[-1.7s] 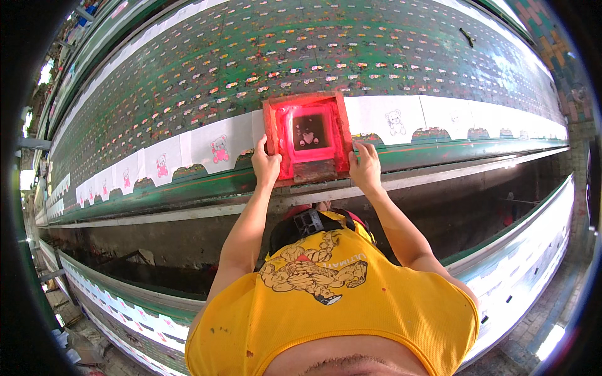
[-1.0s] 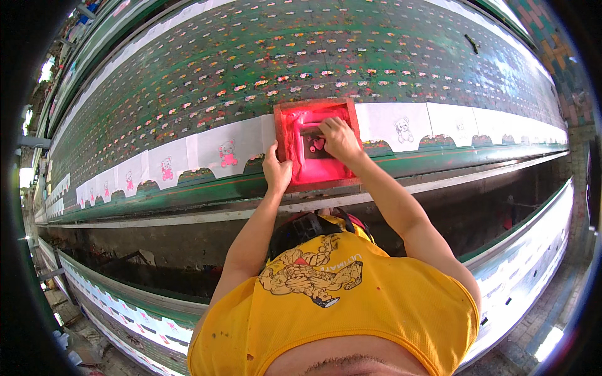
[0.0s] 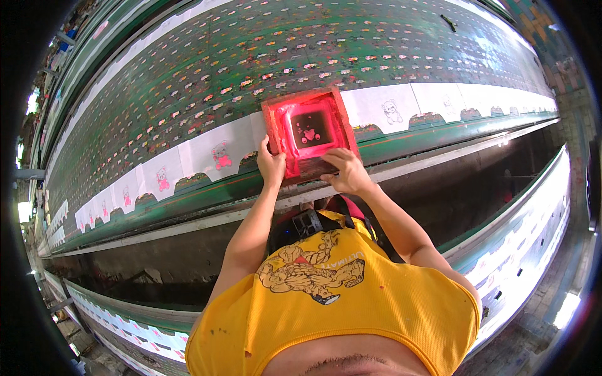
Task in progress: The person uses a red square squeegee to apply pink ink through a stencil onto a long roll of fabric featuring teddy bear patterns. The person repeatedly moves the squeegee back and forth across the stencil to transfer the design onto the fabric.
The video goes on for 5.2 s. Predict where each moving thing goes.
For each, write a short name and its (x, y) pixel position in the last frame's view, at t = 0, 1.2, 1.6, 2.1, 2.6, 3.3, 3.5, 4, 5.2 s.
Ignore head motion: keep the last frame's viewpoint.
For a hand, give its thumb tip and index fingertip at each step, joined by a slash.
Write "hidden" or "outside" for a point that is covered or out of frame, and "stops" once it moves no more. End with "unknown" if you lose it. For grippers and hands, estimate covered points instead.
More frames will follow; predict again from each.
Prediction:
red wooden screen-printing frame: (309, 134) (384, 118) (378, 120) (381, 121) (383, 121) (382, 119) (385, 119) (424, 108) (434, 112)
small ink-stained squeegee: (315, 165) (396, 146) (396, 146) (388, 126) (380, 104) (392, 148) (394, 147) (394, 147) (430, 136)
left hand: (280, 152)/(266, 136) (357, 137)/(343, 116) (355, 138)/(340, 120) (355, 137)/(343, 121) (357, 137)/(346, 121) (358, 135)/(345, 117) (360, 134)/(346, 116) (404, 123)/(392, 104) (418, 125)/(407, 107)
right hand: (325, 175)/(324, 156) (418, 134)/(418, 128) (414, 143)/(417, 130) (399, 128)/(394, 120) (394, 109)/(388, 103) (410, 149)/(409, 136) (421, 132)/(420, 128) (454, 124)/(451, 121) (456, 136)/(454, 128)

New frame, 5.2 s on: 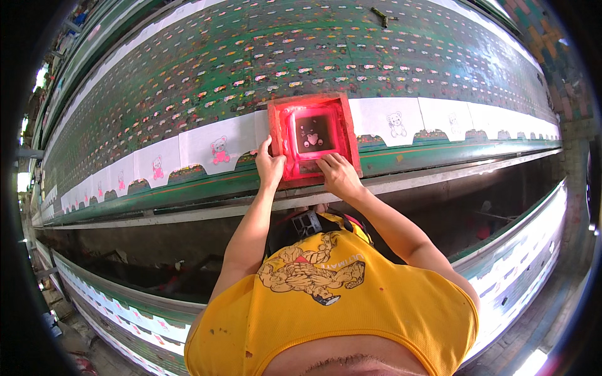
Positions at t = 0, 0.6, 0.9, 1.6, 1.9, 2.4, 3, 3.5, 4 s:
red wooden screen-printing frame: (312, 138) (314, 139) (314, 140) (313, 138) (327, 132) (387, 128) stops
small ink-stained squeegee: (316, 166) (313, 112) (319, 162) (325, 168) (325, 168) (325, 168) (325, 168) (373, 158) (375, 105)
left hand: (280, 157)/(270, 136) (282, 156)/(272, 138) (282, 156)/(272, 138) (283, 154)/(272, 136) (293, 148)/(282, 126) (359, 146)/(348, 122) (356, 147)/(344, 126) (356, 145)/(346, 126) (359, 144)/(350, 127)
right hand: (325, 174)/(320, 163) (319, 113)/(314, 107) (326, 164)/(319, 155) (350, 152)/(359, 143) (371, 147)/(372, 143) (423, 143)/(423, 138) (424, 146)/(425, 138) (405, 161)/(402, 150) (396, 107)/(395, 102)

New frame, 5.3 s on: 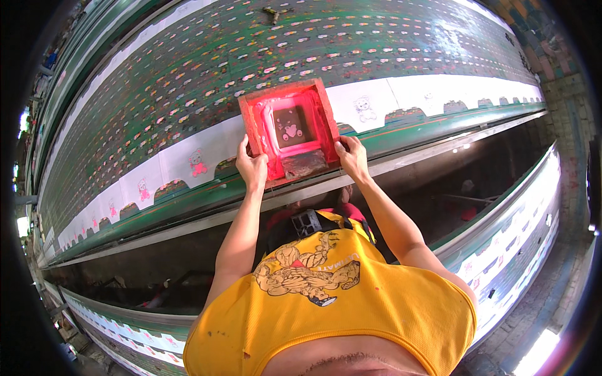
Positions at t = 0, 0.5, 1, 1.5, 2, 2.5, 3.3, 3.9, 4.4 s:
red wooden screen-printing frame: (290, 132) (356, 116) (359, 118) (356, 118) (358, 117) (357, 117) (371, 109) (419, 103) (412, 105)
small ink-stained squeegee: (304, 164) (304, 164) (304, 164) (364, 142) (352, 92) (364, 133) (382, 142) (382, 142) (427, 129)
left hand: (261, 154)/(246, 134) (328, 136)/(313, 116) (327, 137)/(314, 118) (329, 136)/(316, 120) (331, 136)/(318, 121) (331, 136)/(317, 120) (345, 129)/(332, 109) (398, 119)/(387, 99) (395, 119)/(383, 104)
right hand: (337, 142)/(340, 137) (396, 128)/(396, 124) (399, 128)/(398, 123) (379, 147)/(374, 136) (364, 94)/(359, 89) (378, 134)/(373, 128) (406, 125)/(408, 122) (446, 117)/(445, 115) (445, 135)/(444, 121)

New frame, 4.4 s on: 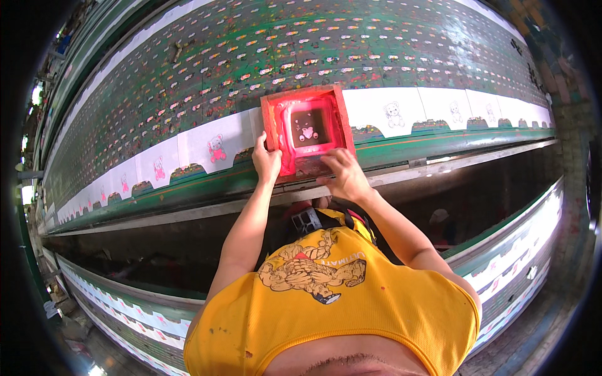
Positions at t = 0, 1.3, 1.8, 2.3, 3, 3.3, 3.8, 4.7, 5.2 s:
red wooden screen-printing frame: (307, 132) (310, 134) (309, 131) (321, 125) (387, 124) (389, 121) (383, 122) stops
small ink-stained squeegee: (313, 164) (310, 148) (312, 164) (398, 151) (398, 151) (398, 151) (394, 147) (383, 92) (391, 142)
left hand: (276, 151)/(265, 133) (278, 151)/(268, 134) (279, 150)/(268, 131) (291, 144)/(279, 123) (358, 140)/(346, 118) stops
right hand: (324, 177)/(324, 158) (320, 150)/(314, 143) (325, 172)/(323, 157) (366, 146)/(369, 141) (423, 142)/(422, 138) (423, 140)/(426, 132) (406, 155)/(403, 144) (390, 97)/(388, 90) (406, 149)/(401, 139)

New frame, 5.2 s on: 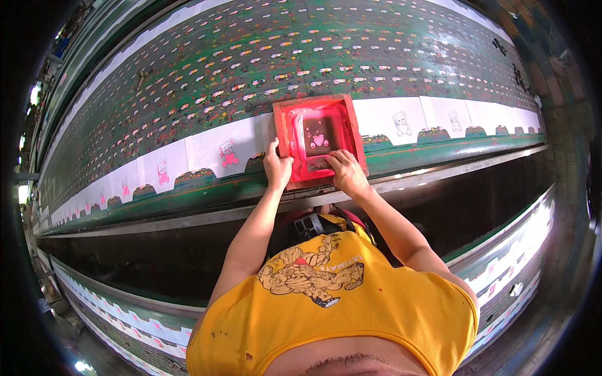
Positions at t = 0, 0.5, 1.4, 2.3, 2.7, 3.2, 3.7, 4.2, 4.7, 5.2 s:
red wooden screen-printing frame: (318, 140) (318, 141) (393, 130) stops
small ink-stained squeegee: (322, 163) (328, 170) (328, 170) (404, 157) (407, 157) (415, 158) stops
left hand: (290, 158)/(277, 140) (289, 158)/(278, 137) (367, 146)/(355, 124) stops
right hand: (336, 169)/(328, 159) (362, 156)/(366, 146) (425, 148)/(426, 142) (413, 165)/(410, 152) (413, 164)/(410, 153) (399, 143)/(397, 128) (400, 143)/(398, 128) (400, 144)/(398, 127) (400, 144)/(396, 129) (395, 145)/(391, 129)

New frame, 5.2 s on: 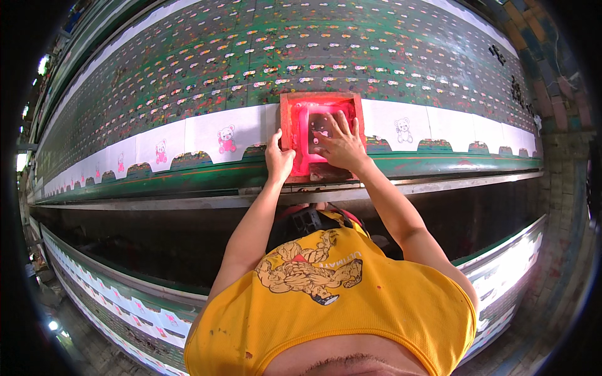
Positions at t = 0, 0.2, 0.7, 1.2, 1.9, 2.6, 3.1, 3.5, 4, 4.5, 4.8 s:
red wooden screen-printing frame: (322, 137) (322, 137) (322, 138) (321, 137) (321, 136) (321, 136) (320, 135) (326, 134) (394, 133) stops
small ink-stained squeegee: (328, 171) (328, 171) (328, 171) (328, 171) (324, 121) (323, 162) (327, 164) (327, 164) (327, 164) (327, 164) (385, 163)
left hand: (290, 151)/(280, 132) (290, 152)/(281, 132) (289, 151)/(280, 132) (289, 151)/(280, 131) (288, 152)/(279, 132) (288, 151)/(279, 131) (288, 149)/(279, 129) (292, 147)/(283, 125) (363, 144)/(355, 122) stops
right hand: (316, 153)/(316, 136) (317, 155)/(317, 138) (347, 142)/(352, 123) (337, 180)/(338, 164) (330, 120)/(329, 114) (336, 172)/(331, 158) (351, 158)/(363, 147) (366, 155)/(371, 150) (422, 156)/(426, 150) (423, 159)/(428, 150) (410, 172)/(410, 159)

